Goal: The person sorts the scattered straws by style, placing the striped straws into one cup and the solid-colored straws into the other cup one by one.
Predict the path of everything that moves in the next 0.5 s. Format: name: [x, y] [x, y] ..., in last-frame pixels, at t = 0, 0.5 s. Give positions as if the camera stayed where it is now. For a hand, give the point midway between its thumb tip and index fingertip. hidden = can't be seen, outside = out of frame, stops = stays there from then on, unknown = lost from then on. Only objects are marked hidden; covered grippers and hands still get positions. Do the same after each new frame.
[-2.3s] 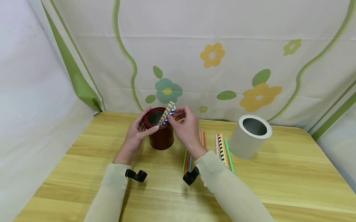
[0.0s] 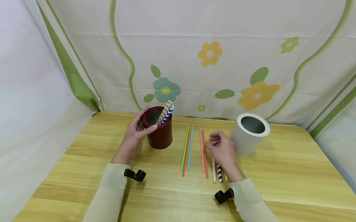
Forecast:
pale pink patterned straw: [214, 166] [209, 157]

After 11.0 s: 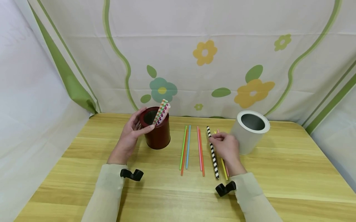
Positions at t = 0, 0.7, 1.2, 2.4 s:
black and white striped straw: [213, 153] [214, 142] [214, 138] [204, 117]
right hand: [211, 138] [215, 128] [217, 124] [211, 105]

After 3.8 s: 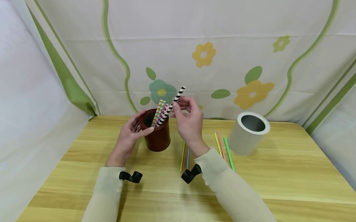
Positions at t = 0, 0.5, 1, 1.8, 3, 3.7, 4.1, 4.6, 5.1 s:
black and white striped straw: [172, 106] [167, 111] [165, 113] [163, 115] stops
green polka-dot straw: [230, 157] [230, 157] [230, 157] [230, 157] [230, 157] [230, 157] [230, 157] [230, 157] [230, 165]
right hand: [175, 101] [168, 111] [165, 114] [165, 115] [197, 128] [216, 138] [222, 146] [226, 152] [231, 159]

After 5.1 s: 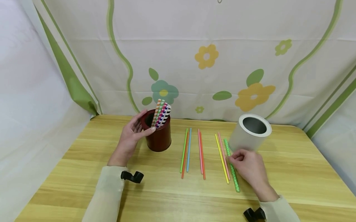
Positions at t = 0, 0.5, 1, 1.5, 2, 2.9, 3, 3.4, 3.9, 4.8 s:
green polka-dot straw: [232, 165] [233, 166] [231, 162] [230, 159] [230, 157] [232, 152] [232, 151] [228, 144] [218, 132] [194, 108]
right hand: [231, 161] [232, 162] [229, 158] [227, 156] [228, 155] [230, 149] [229, 148] [225, 142] [215, 131] [193, 108]

